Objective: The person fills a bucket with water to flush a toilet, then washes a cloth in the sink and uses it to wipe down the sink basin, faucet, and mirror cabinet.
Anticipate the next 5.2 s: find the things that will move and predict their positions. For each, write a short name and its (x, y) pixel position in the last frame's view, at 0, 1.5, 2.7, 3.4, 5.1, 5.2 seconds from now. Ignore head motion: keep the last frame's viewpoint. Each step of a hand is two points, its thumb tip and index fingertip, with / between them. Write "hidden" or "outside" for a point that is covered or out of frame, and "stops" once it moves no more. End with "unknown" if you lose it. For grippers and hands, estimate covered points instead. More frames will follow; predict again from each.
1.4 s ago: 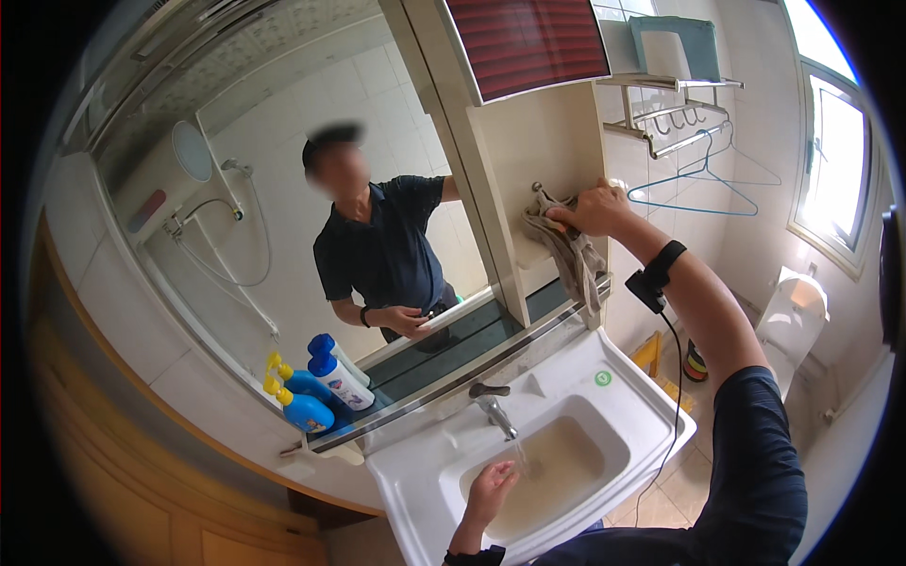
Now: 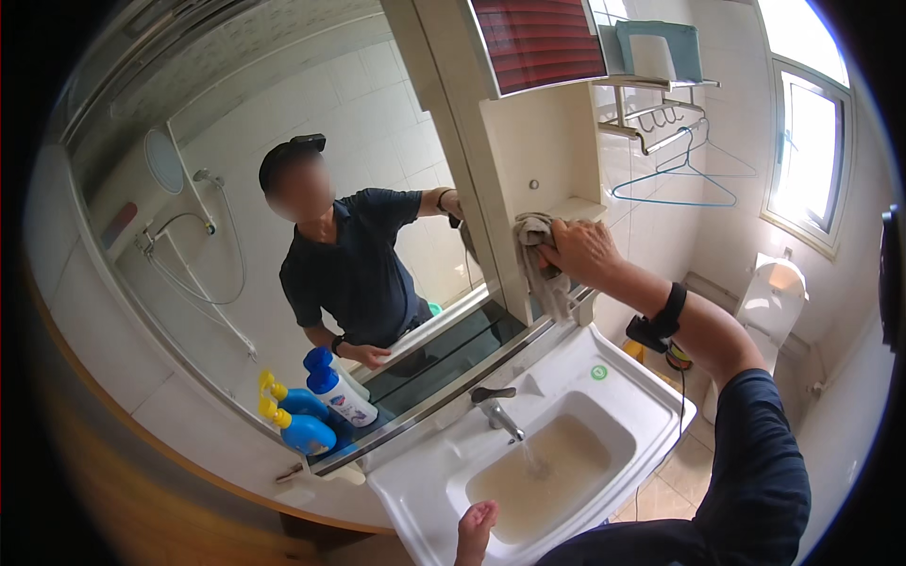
gray-beige cleaning cloth: (542, 263) (581, 236) (580, 378) (609, 265) (599, 278) (600, 279)
left hand: (496, 505)/(494, 499) (514, 494)/(514, 490) (591, 386)/(590, 373) (620, 334)/(614, 326) (603, 308)/(604, 302) (603, 309)/(604, 302)
right hand: (545, 239)/(565, 227) (586, 199)/(596, 191) (608, 280)/(599, 294) (593, 125)/(585, 130) (582, 201)/(580, 196) (582, 200)/(579, 194)

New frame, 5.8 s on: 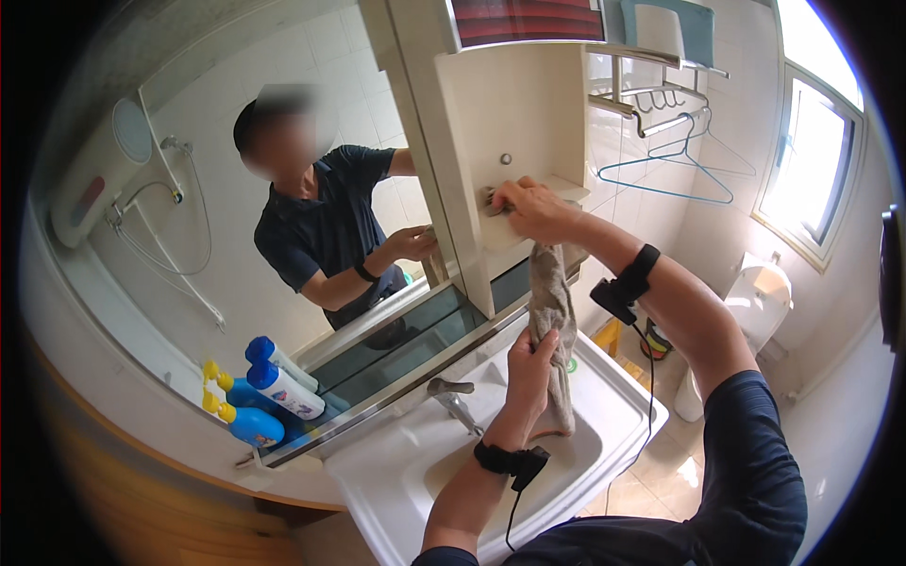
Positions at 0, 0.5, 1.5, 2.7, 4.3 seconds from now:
gray-beige cleaning cloth: (551, 301) (547, 317) (552, 301) (517, 324) (524, 324)
left hand: (557, 330)/(556, 318) (548, 342)/(547, 333) (551, 333)/(545, 321) (533, 350)/(527, 336) (509, 332)/(497, 319)
right hand: (517, 207)/(503, 196) (492, 235)/(472, 214) (555, 200)/(543, 194) (475, 227)/(452, 230) (468, 237)/(456, 240)

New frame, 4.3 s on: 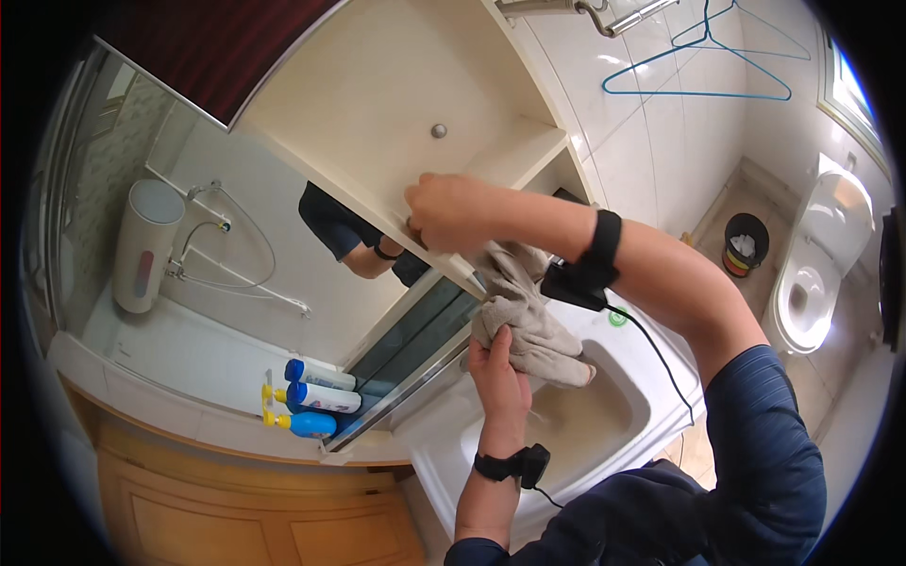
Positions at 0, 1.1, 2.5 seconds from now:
gray-beige cleaning cloth: (521, 311) (525, 293) (544, 317)
left hand: (504, 323)/(494, 306) (496, 326)/(486, 308) (519, 345)/(515, 325)
right hand: (433, 229)/(426, 233) (511, 167)/(496, 153) (486, 186)/(479, 181)

